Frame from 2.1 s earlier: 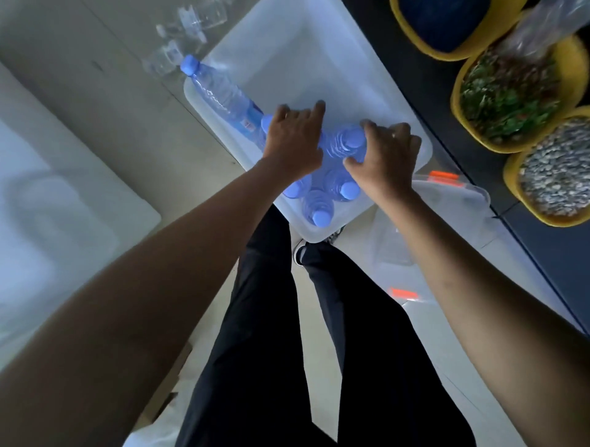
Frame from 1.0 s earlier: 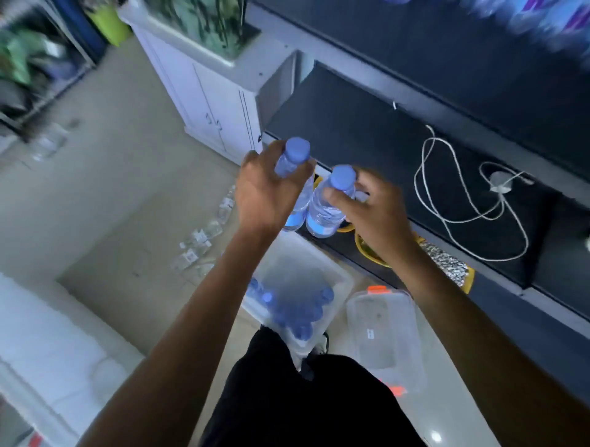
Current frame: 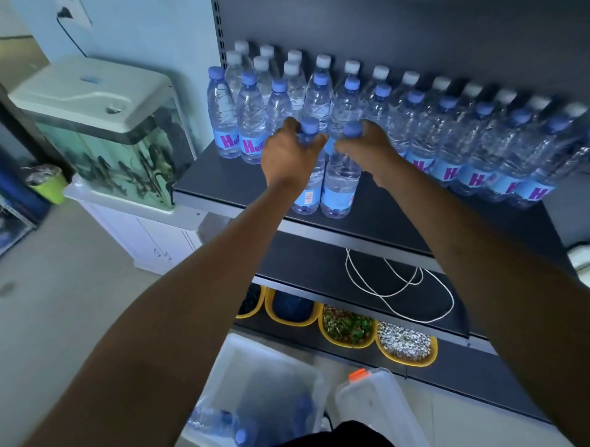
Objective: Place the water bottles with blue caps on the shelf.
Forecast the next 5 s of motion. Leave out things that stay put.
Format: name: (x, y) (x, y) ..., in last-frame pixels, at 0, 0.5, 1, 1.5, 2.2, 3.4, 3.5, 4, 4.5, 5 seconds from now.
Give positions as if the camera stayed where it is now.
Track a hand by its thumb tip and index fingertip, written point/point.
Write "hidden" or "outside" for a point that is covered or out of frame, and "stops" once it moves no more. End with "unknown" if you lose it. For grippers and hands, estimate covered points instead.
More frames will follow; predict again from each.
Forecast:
blue-capped water bottle: (309, 170) (307, 168) (316, 160) (319, 161) (320, 161) (306, 151) (307, 148) (305, 131) (304, 130) (314, 135)
blue-capped water bottle: (343, 172) (346, 170) (352, 170) (350, 169) (357, 164) (340, 145) (340, 144) (338, 139) (336, 133) (336, 132)
left hand: (324, 134)/(300, 137) (306, 215)/(295, 175) (318, 205)/(294, 187) (318, 206)/(297, 189) (317, 204)/(298, 187) (313, 192)/(290, 187) (316, 188)/(289, 183) (314, 169)/(286, 168) (309, 169)/(286, 170) (305, 198)/(286, 196)
right hand: (337, 145)/(340, 138) (337, 159)/(337, 146) (352, 165)/(349, 143) (342, 156)/(350, 144) (340, 187)/(367, 162) (324, 184)/(340, 163) (325, 186)/(341, 164) (320, 179)/(337, 164) (326, 175)/(338, 168) (333, 205)/(346, 191)

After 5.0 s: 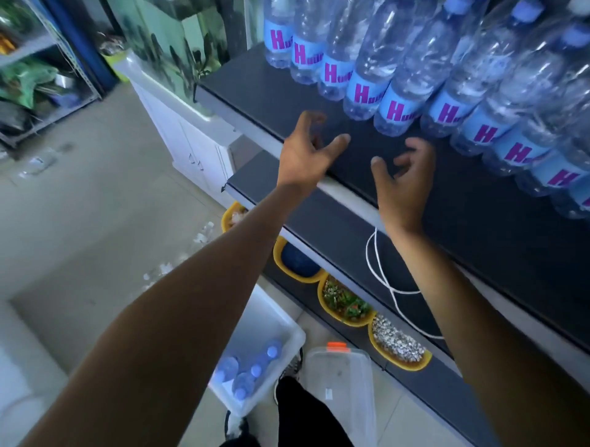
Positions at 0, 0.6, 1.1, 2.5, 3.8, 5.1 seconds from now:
blue-capped water bottle: (258, 368) (258, 368) (257, 371) (383, 225) (427, 102) (464, 87)
blue-capped water bottle: (271, 352) (271, 352) (270, 353) (496, 253) (505, 140) (507, 112)
left hand: (346, 136)/(325, 127) (238, 376)/(222, 356) (261, 367)/(257, 355) (437, 108)/(369, 87) (389, 167)/(388, 149) (425, 145)/(399, 143)
right hand: (379, 159)/(404, 146) (271, 379)/(280, 360) (272, 357)/(278, 341) (577, 156)/outside (450, 191)/(478, 164) (456, 173)/(471, 157)

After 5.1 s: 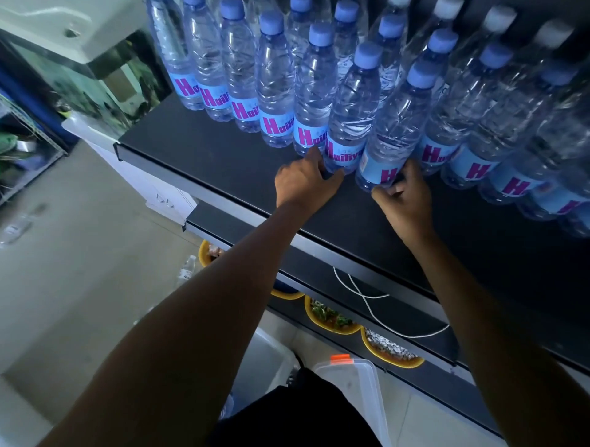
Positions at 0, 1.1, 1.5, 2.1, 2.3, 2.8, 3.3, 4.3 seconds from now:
blue-capped water bottle: (218, 411) (218, 411) (218, 411) (218, 411) (218, 408) (202, 405) (175, 370) (373, 168)
blue-capped water bottle: (236, 426) (236, 426) (236, 426) (232, 430) (232, 424) (226, 412) (217, 376) (434, 185)
left hand: (341, 167)/(318, 169) (300, 202)/(289, 210) (185, 347)/(177, 339) (215, 432)/(204, 411) (220, 415)/(208, 396) (208, 400)/(202, 396) (189, 341)/(171, 365) (399, 125)/(405, 117)
right hand: (374, 190)/(386, 171) (359, 214)/(399, 194) (233, 357)/(241, 337) (231, 445)/(239, 416) (229, 430)/(237, 409) (227, 413)/(235, 393) (221, 347)/(233, 331) (445, 155)/(458, 131)

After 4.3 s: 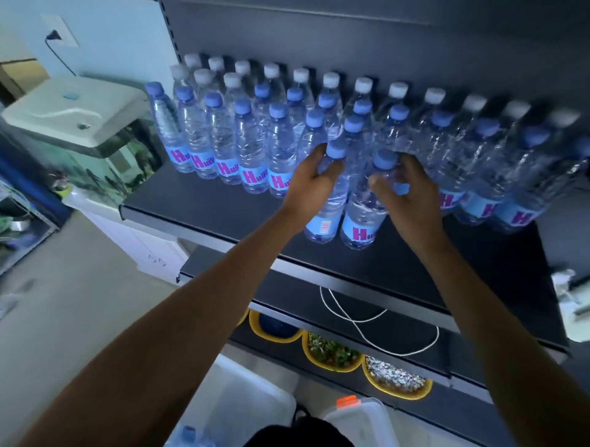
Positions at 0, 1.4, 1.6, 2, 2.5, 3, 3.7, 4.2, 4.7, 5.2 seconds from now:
blue-capped water bottle: (327, 195) (371, 196) (380, 186) (379, 174) (380, 172) (381, 165) stops
blue-capped water bottle: (371, 201) (423, 197) (432, 195) (418, 186) (419, 181) (430, 173) stops
blue-capped water bottle: (163, 443) (163, 443) (163, 443) (163, 443) (163, 443) (163, 443) (163, 443) (159, 441) (173, 430) (181, 436)
left hand: (339, 164)/(343, 158) (362, 235)/(348, 206) (366, 232)/(350, 222) (375, 216)/(351, 218) (376, 214)/(354, 222) (330, 262)/(314, 263) outside outside/(142, 446) (155, 423)/(141, 419) (178, 433)/(171, 425)
right hand: (373, 179)/(381, 163) (392, 239)/(421, 219) (402, 237)/(426, 217) (395, 234)/(415, 212) (396, 224)/(416, 209) (373, 258)/(399, 238) outside/(202, 425) outside/(196, 434) outside/(182, 446) outside

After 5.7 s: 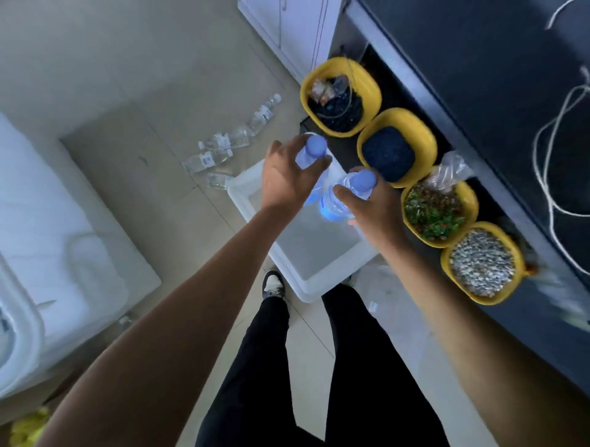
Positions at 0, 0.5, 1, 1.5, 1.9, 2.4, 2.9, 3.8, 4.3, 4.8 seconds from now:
blue-capped water bottle: (313, 170) hidden hidden outside outside outside outside outside outside outside
blue-capped water bottle: (345, 196) hidden hidden hidden hidden outside outside outside outside outside

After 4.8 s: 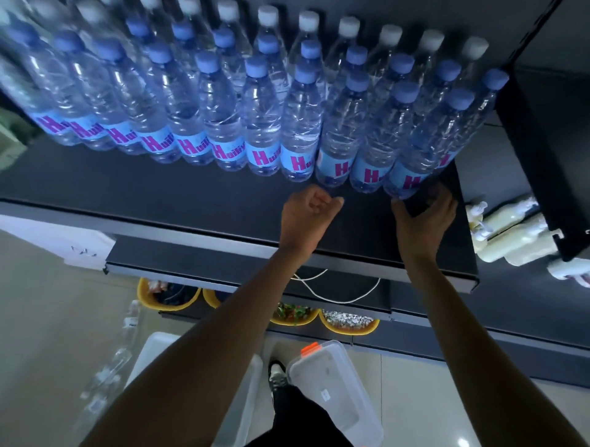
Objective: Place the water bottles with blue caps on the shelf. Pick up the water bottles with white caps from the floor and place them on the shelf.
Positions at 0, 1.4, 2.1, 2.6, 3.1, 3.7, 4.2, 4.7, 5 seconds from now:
white-capped clear water bottle: hidden (101, 419) (135, 406) (123, 415) (99, 421) (10, 409) outside (200, 151) (295, 166)
white-capped clear water bottle: hidden (70, 420) (95, 403) (92, 408) (70, 416) outside outside (266, 149) (394, 173)
white plastic tub: (194, 396) (194, 396) (194, 396) (173, 367) (171, 368) (171, 368) (171, 368) (171, 368) hidden
left hand: (339, 199)/(329, 205) (97, 421)/(80, 434) (130, 414)/(125, 402) (129, 417)/(114, 418) (109, 426)/(97, 438) (17, 414)/(9, 420) outside (203, 178)/(191, 153) (306, 191)/(287, 160)
right hand: (393, 202)/(430, 187) (107, 404)/(97, 388) (120, 387)/(107, 379) (114, 397)/(118, 388) (75, 406)/(83, 397) outside outside (379, 9)/(387, 64) (413, 113)/(440, 141)

